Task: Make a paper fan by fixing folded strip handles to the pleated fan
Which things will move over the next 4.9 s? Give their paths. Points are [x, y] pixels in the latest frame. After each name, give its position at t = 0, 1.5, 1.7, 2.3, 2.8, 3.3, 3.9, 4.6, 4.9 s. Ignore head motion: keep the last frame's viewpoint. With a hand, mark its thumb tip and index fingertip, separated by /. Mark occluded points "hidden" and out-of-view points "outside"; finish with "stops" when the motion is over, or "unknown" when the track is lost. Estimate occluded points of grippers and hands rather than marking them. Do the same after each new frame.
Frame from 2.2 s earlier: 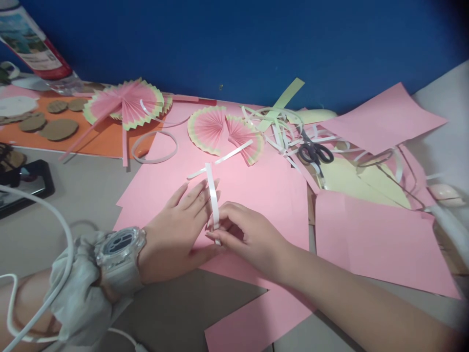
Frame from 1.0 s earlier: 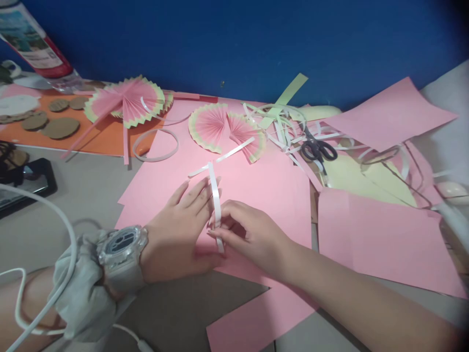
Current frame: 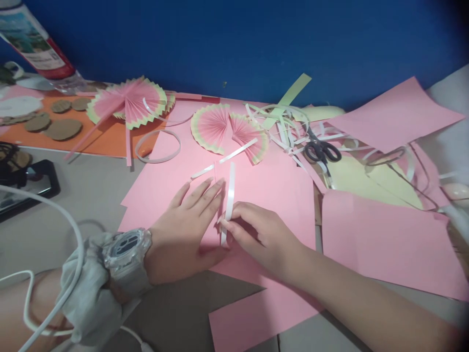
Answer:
right hand: [226, 222]/[229, 236] [221, 221]/[219, 225] [220, 222]/[218, 225] [219, 222]/[220, 225] [222, 217]/[221, 223] [227, 215]/[230, 222] [223, 221]/[228, 225] stops

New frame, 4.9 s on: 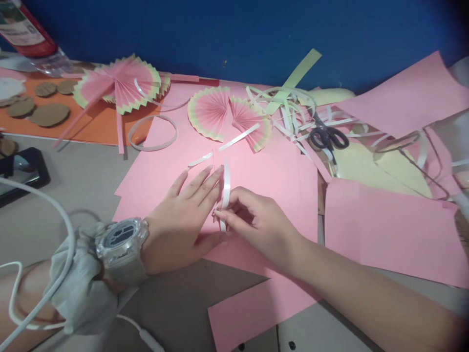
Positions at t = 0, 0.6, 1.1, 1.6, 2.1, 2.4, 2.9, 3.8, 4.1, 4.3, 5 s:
left hand: [228, 230]/[227, 184] [226, 234]/[228, 180] [226, 233]/[227, 184] [230, 235]/[228, 184] [227, 236]/[227, 184] [227, 237]/[226, 184] [230, 236]/[229, 184] [200, 241]/[204, 242] [208, 235]/[209, 238] [210, 235]/[210, 240] [213, 235]/[215, 238]
right hand: [221, 212]/[225, 218] [220, 210]/[226, 220] [221, 213]/[225, 225] [221, 207]/[218, 209] [219, 205]/[221, 211] stops

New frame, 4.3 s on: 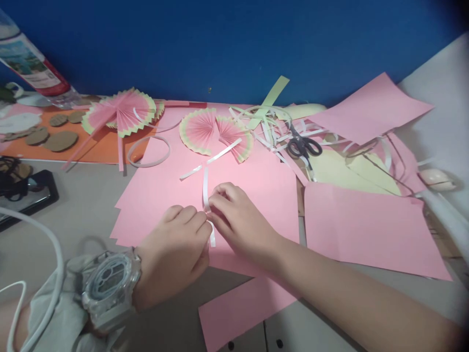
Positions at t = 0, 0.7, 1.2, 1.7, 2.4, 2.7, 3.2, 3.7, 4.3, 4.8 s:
folded pink paper strip handle: [208, 206] [208, 207] [209, 203] [208, 201] [207, 203] [206, 204] [201, 207] [199, 203] [197, 201] [201, 198]
white double-sided tape strip: [207, 205] [207, 206] [215, 202] [214, 201] [211, 204] [210, 204] [206, 208] [204, 204] [197, 200] [200, 198]
left hand: [200, 240]/[201, 245] [203, 239]/[205, 242] [199, 241]/[203, 243] [214, 236]/[214, 249] [206, 239]/[213, 249] [203, 248]/[208, 253] [215, 277]/[209, 282] [216, 303]/[223, 237] [221, 306]/[225, 236] [212, 271]/[225, 234]
right hand: [210, 211]/[209, 217] [211, 211]/[210, 217] [213, 203]/[215, 209] [213, 205]/[215, 211] [213, 208]/[215, 214] [211, 209]/[213, 214] [208, 209]/[208, 221] [208, 208]/[204, 218] [197, 199]/[195, 199] [198, 188]/[201, 192]

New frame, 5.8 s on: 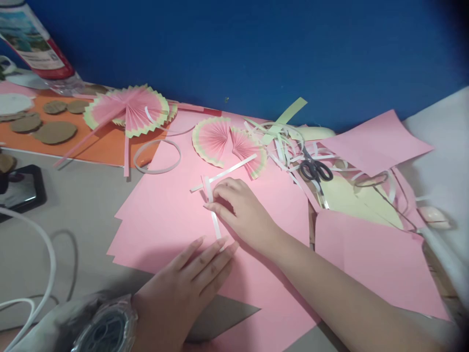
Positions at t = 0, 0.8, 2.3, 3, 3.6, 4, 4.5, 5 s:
folded pink paper strip handle: [215, 221] [216, 225] [220, 236] [222, 237] [222, 238] [221, 237] [223, 240] [208, 236]
white double-sided tape strip: [215, 222] [216, 225] [220, 236] [222, 237] [222, 238] [221, 237] [223, 240] [208, 236]
left hand: [223, 343]/[235, 263] [223, 306]/[225, 234] [226, 335]/[235, 246] [230, 339]/[235, 245] [234, 342]/[235, 246] [234, 338]/[236, 245] [228, 331]/[239, 247] [206, 220]/[204, 206]
right hand: [209, 204]/[216, 210] [210, 204]/[214, 208] [214, 199]/[216, 208] [219, 194]/[218, 199] [217, 194]/[214, 198] [217, 193]/[211, 178] [212, 192]/[214, 189] [223, 184]/[226, 174]

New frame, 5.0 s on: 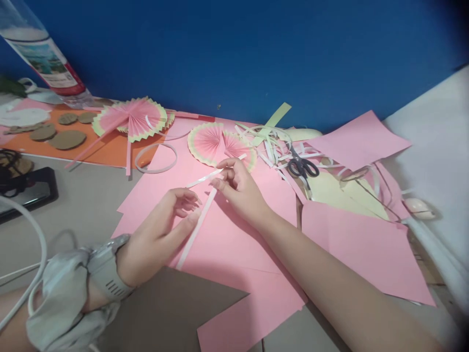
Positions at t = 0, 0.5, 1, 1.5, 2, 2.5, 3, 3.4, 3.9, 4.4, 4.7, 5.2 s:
folded pink paper strip handle: [199, 224] [213, 205] [222, 208] [227, 202] [253, 186] [267, 149] [265, 150] [261, 150] [256, 142] [219, 154] [225, 154] [222, 159]
left hand: [197, 209]/[197, 198] [237, 180]/[232, 194] [243, 185]/[232, 201] [235, 189]/[230, 209] [237, 205]/[231, 216] [230, 180]/[227, 200] [228, 181]/[230, 196] [229, 183]/[229, 195] [222, 190]/[223, 198] [222, 189]/[222, 195] [220, 189]/[220, 198] [223, 180]/[216, 195]
right hand: [213, 178]/[216, 170] [232, 168]/[234, 179] [260, 148]/[252, 175] [246, 157]/[252, 180] [282, 144]/[274, 168] [247, 158]/[249, 180] [248, 159]/[248, 180] [243, 159]/[247, 181] [235, 183]/[235, 197] [229, 188]/[229, 197] [224, 189]/[228, 199] [217, 199]/[223, 203]

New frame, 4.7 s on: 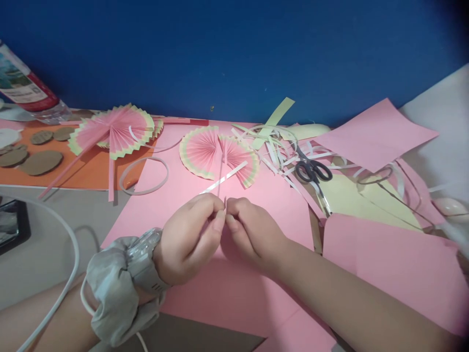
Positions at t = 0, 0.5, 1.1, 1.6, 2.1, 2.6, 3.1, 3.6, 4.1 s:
folded pink paper strip handle: [221, 174] [219, 179] [286, 193] [333, 209] [315, 197] [308, 190] [288, 187] [290, 183] [254, 175]
left hand: [219, 218]/[219, 231] [222, 206]/[215, 226] [229, 210]/[224, 234] [222, 203]/[223, 218] [230, 212]/[232, 222] [229, 209]/[229, 220] [228, 210]/[232, 221] [228, 207]/[228, 226] [217, 199]/[220, 213]
right hand: [224, 217]/[229, 228] [217, 229]/[224, 232] [236, 198]/[241, 225] [255, 184]/[254, 211] [246, 191]/[246, 219] [249, 185]/[247, 213] [238, 188]/[244, 214] [237, 188]/[245, 212] [259, 175]/[246, 210]

